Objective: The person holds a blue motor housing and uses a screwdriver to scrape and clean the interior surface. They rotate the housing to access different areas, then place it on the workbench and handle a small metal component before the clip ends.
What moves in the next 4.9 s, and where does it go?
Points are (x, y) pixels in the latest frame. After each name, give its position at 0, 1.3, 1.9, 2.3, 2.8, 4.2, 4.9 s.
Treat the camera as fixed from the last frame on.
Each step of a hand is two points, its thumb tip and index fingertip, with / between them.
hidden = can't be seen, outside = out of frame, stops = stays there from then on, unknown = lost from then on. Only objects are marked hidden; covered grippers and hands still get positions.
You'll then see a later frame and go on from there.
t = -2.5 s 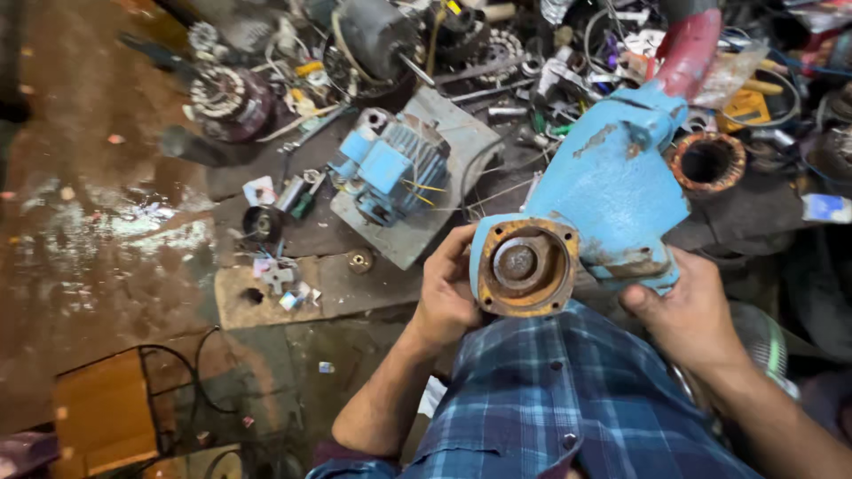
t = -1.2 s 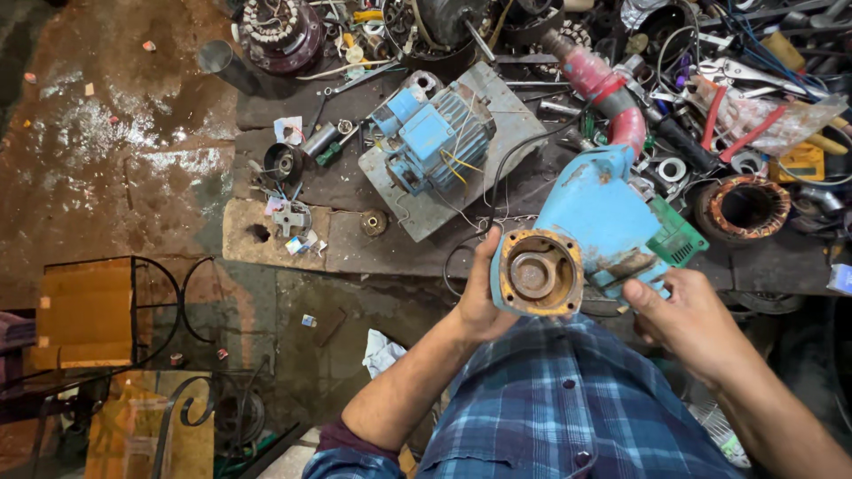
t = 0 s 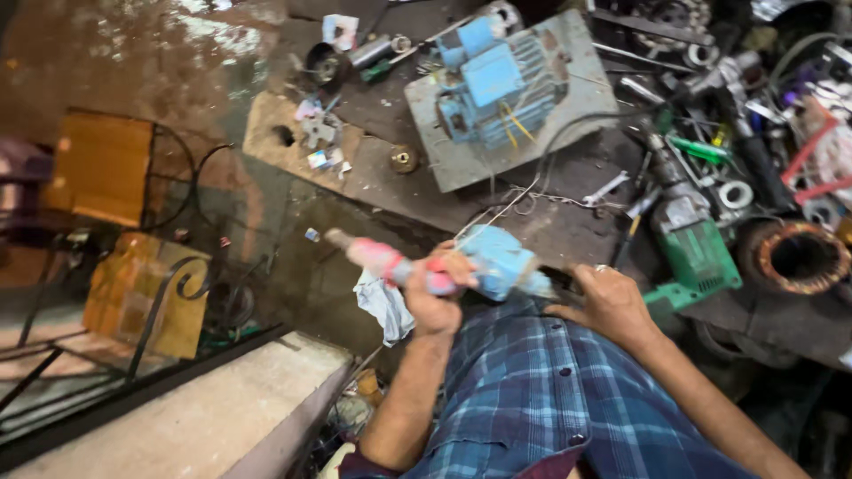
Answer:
blue pump housing with red bent pipe: (493, 262) (347, 201) (356, 197) (338, 199) (323, 206) (341, 216) (368, 198)
thin white string: (495, 213) (434, 161) (417, 173) (398, 179) (384, 128) (452, 139) (410, 165)
left hand: (412, 263)/(454, 275) (263, 200)/(289, 191) (274, 173)/(297, 157) (286, 180)/(301, 157) (290, 181)/(301, 143) (390, 148)/(381, 132) (430, 165)/(408, 146)
right hand: (552, 309)/(573, 273) (567, 251)/(583, 249) (431, 205)/(435, 162) (407, 182)/(416, 191) (414, 101)/(417, 117) (359, 203)/(346, 177) (470, 177)/(474, 141)

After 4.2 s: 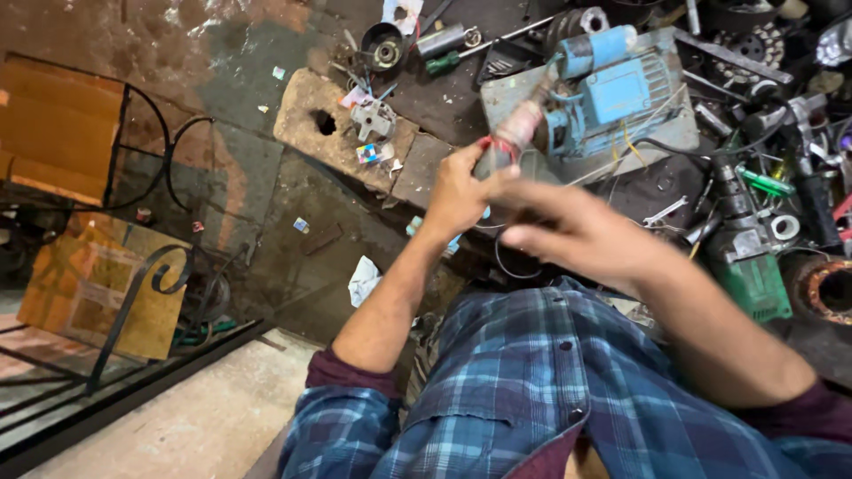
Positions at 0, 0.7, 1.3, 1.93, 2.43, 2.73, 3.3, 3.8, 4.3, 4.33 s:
blue pump housing with red bent pipe: (433, 234) (477, 222) (477, 220) (492, 219) (487, 215) (484, 183) (484, 181) (473, 172) (459, 186) (457, 186)
thin white string: (586, 177) (520, 199) (548, 221) (462, 162) (466, 173) (469, 179) (473, 189) (566, 210) hidden hidden
left hand: (514, 173)/(494, 150) (560, 201)/(531, 173) (572, 219)/(541, 201) (410, 190)/(411, 179) (463, 79)/(468, 106) (423, 49)/(433, 75) (382, 84)/(396, 103) (343, 106)/(363, 119) (321, 82)/(341, 93) (320, 80)/(341, 92)
right hand: (513, 241)/(495, 206) (601, 221)/(607, 184) (550, 182)/(559, 193) (516, 151)/(534, 153) (479, 165)/(510, 134) (491, 194)/(519, 150) (493, 211)/(517, 212) (771, 222)/(750, 237) (559, 277)/(561, 249) (530, 293)/(528, 261)

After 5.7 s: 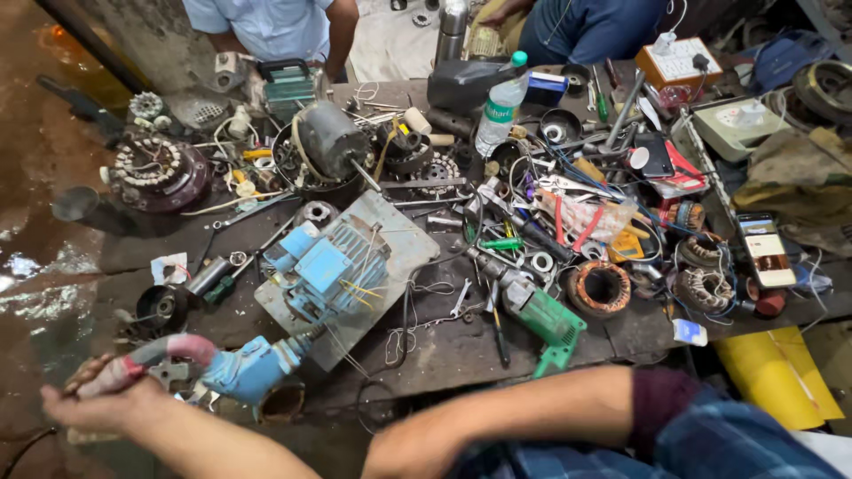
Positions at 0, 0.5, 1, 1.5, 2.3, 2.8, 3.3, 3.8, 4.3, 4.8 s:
blue pump housing with red bent pipe: (253, 370) (294, 375) (305, 374) (317, 362) (331, 367) (470, 366) (444, 351) (439, 345) stops
left hand: (36, 392)/(73, 387) (176, 425)/(187, 402) (234, 431)/(227, 406) (322, 383)/(289, 362) (304, 371)/(308, 379) (426, 380)/(434, 382) (386, 353)/(404, 361) (402, 354)/(397, 372) outside (466, 412)/(462, 393)
right hand: outside (564, 387)/(554, 373) (563, 372)/(566, 358) (532, 392)/(532, 383) (535, 372)/(545, 382) (564, 371)/(572, 379) (575, 365)/(577, 372) (566, 340)/(573, 348) (495, 338)/(498, 328) (500, 333)/(512, 329)

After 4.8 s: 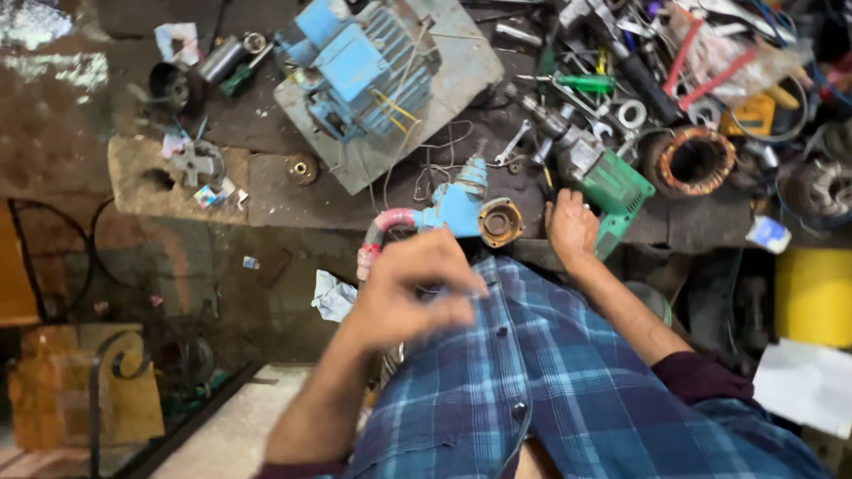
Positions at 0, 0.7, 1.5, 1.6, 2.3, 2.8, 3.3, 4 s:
screwdriver with black and yellow handle: (547, 180) (541, 237) (531, 223) (530, 230) (516, 250) (515, 256) (496, 246) (504, 230)
left hand: (469, 319)/(471, 292) (428, 209)/(413, 189) (402, 216)/(384, 220) (402, 221)/(384, 225) (391, 227)/(372, 224) stops
right hand: (547, 205)/(563, 204) (543, 253)/(545, 239) (530, 241)/(534, 231) (530, 248)/(535, 242) (517, 266)/(529, 256) (490, 254)/(496, 248) (473, 236)/(491, 247) (483, 219)/(477, 232)

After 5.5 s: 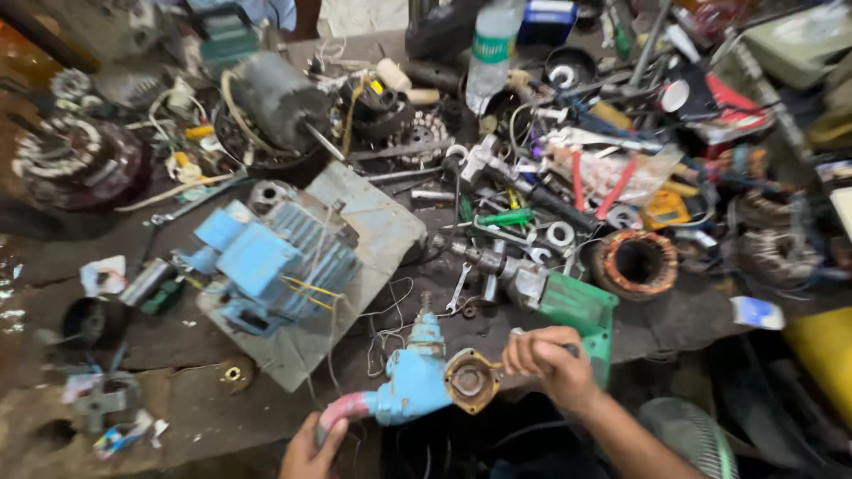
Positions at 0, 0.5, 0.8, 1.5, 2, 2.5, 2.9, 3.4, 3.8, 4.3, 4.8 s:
blue pump housing with red bent pipe: (418, 383) (422, 349) (426, 352) (422, 354) (423, 355) (418, 355) (417, 355) (422, 345) (417, 337) (421, 345) (426, 349)
screwdriver with black and yellow handle: (506, 365) (530, 376) (494, 392) (518, 411) (512, 379) (515, 382) (500, 392) (508, 395) (515, 389) (497, 402) (507, 438)
left hand: (340, 423)/(335, 414) (357, 374)/(353, 374) (360, 379)/(352, 381) (361, 380)/(352, 380) (360, 378)/(351, 377) (355, 379)/(351, 376) (356, 381)/(351, 376) (354, 371)/(347, 364) (351, 364)/(346, 359) (353, 370)/(347, 364) (358, 373)/(351, 367)
right hand: (533, 345)/(542, 376) (610, 394)/(595, 405) (520, 419)/(522, 407) (522, 402)/(524, 415) (563, 344)/(554, 375) (577, 372)/(555, 392) (549, 384)/(544, 396) (583, 414)/(547, 414) (513, 382)/(516, 398) (546, 404)/(530, 415) (502, 447)/(507, 434)

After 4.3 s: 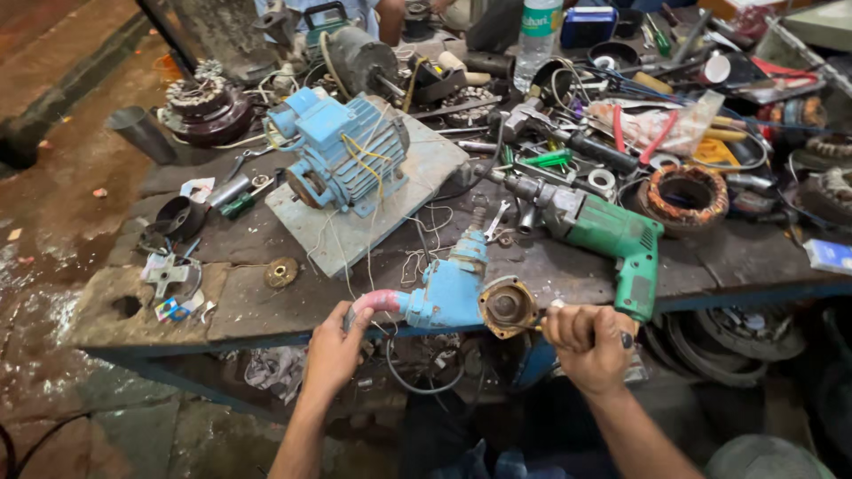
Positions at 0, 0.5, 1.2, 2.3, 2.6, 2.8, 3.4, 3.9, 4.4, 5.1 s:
screwdriver with black and yellow handle: (543, 323) (559, 350) (528, 333) (535, 343) (541, 329) (557, 338) (535, 353) (538, 353) stops
right hand: (608, 308)/(589, 345) (552, 346)/(559, 361) (560, 352)/(558, 371) (617, 369)/(582, 379) (636, 323)/(596, 349) (560, 323)/(563, 348) (552, 417)/(549, 397) (562, 402)/(552, 397) (551, 397)/(545, 394) (552, 380)/(539, 376)

